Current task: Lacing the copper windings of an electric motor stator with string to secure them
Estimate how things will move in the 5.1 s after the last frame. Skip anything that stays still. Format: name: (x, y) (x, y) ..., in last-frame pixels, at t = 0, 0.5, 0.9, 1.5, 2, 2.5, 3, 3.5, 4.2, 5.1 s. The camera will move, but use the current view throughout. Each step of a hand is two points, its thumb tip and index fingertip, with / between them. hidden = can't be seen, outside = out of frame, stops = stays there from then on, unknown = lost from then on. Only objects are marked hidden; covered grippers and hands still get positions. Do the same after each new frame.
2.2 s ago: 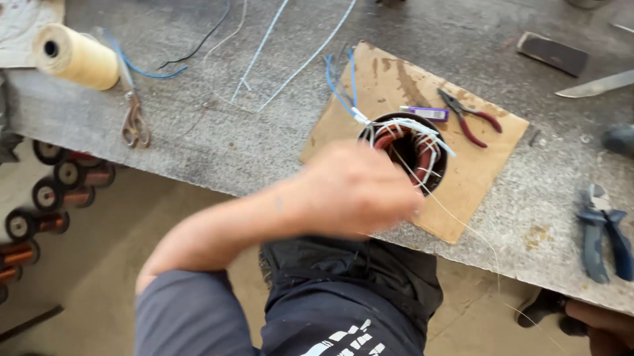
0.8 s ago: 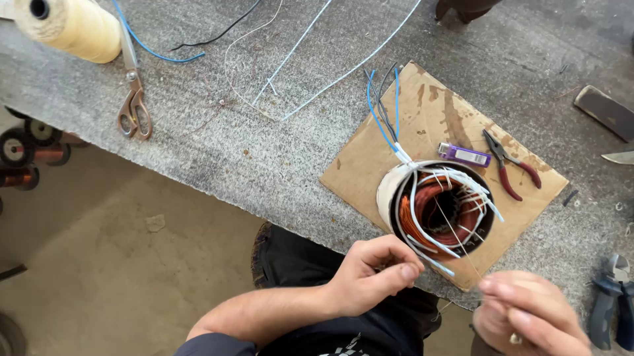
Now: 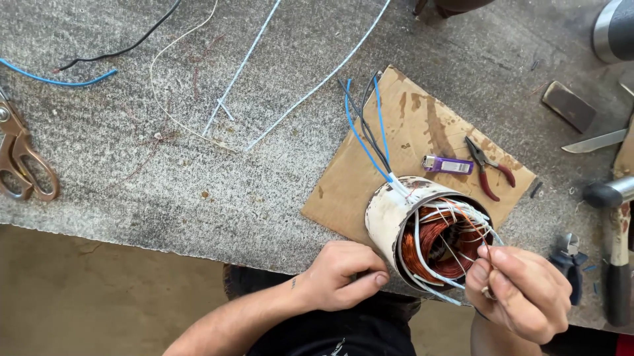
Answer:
motor stator with copper windings: (432, 235) (432, 235) (432, 235) (432, 235) (432, 235) (435, 233) (444, 222) stops
copper wire lacing needle: (480, 232) (468, 226) (475, 229) (462, 199) (470, 203) (464, 205) (480, 185) (484, 185) (464, 176) (486, 196)
cream lacing string: (456, 257) (452, 250) (453, 261) (474, 289) (513, 314) (524, 318) (504, 308) (496, 302) (483, 297) (489, 298)
left hand: (385, 275)/(383, 277) (386, 277)/(384, 278) (386, 278)/(384, 279) (394, 278)/(390, 277) (389, 264)/(383, 257) (440, 298)/(377, 225) (431, 278)/(413, 187) stops
right hand: (480, 266)/(496, 280) (472, 256)/(484, 268) (484, 240)/(499, 248) (479, 204)/(498, 203) (471, 198)/(477, 203) (468, 201)/(474, 203) (482, 185)/(490, 192) (496, 179)/(492, 181) (475, 172)/(475, 173) (493, 191)/(502, 208)

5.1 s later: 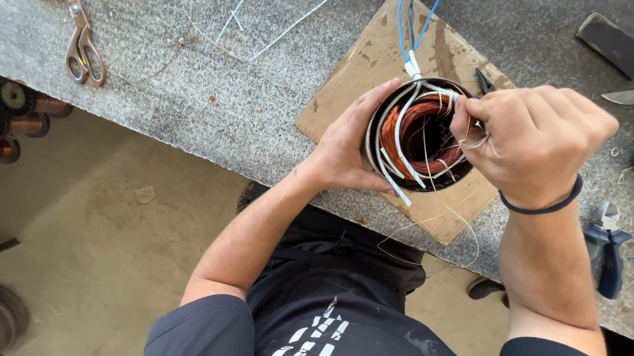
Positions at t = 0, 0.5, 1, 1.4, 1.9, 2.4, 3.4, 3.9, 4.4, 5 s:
copper wire lacing needle: (463, 99) (453, 91) (449, 79) (455, 81) (464, 100) (472, 83) (478, 96) (470, 110) (465, 98) hidden
cream lacing string: (458, 216) (457, 220) (467, 216) (462, 212) (451, 213) (457, 215) (476, 224) (466, 223) (462, 220) hidden
right hand: (468, 90)/(482, 116) (450, 82)/(469, 93) (475, 78)/(458, 82) (476, 86)/(459, 91) (474, 109)/(470, 105) (490, 95)/(482, 93) (478, 88)/(472, 85) (475, 89)/(475, 104) (480, 88)/(481, 109) unknown

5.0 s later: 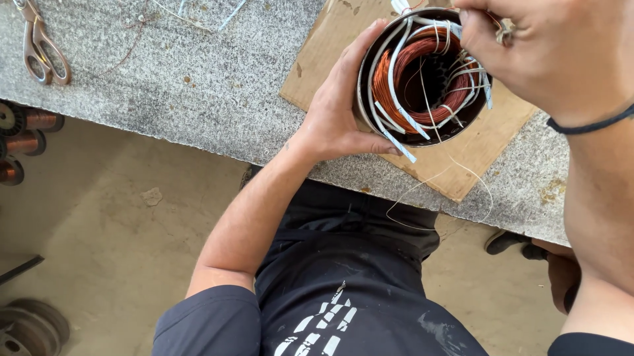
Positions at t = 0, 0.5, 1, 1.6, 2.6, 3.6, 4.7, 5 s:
copper wire lacing needle: hidden hidden (462, 2) (442, 4) (429, 13) hidden hidden hidden
cream lacing string: hidden hidden (473, 174) (482, 169) (480, 179) (471, 120) outside outside

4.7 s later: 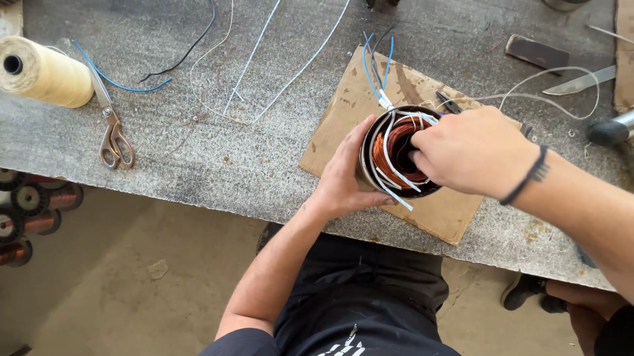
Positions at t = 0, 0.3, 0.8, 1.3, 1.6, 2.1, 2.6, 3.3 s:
cream lacing string: (555, 71) (551, 75) (543, 77) (544, 85) (542, 83) (549, 90) (473, 30) (488, 73)
left hand: (395, 202)/(368, 122) (394, 201)/(369, 122) (379, 197)/(371, 114) (416, 97)/(414, 110) (417, 100)/(426, 106) (454, 119)/(458, 129) (419, 68)/(420, 74) (421, 41)/(420, 42)
right hand: (412, 152)/(441, 159) (420, 152)/(429, 154) (441, 154)/(436, 171) (408, 168)/(416, 164) (428, 167)/(418, 167) (431, 156)/(428, 160) (434, 149)/(434, 152) (522, 245)/(516, 248)

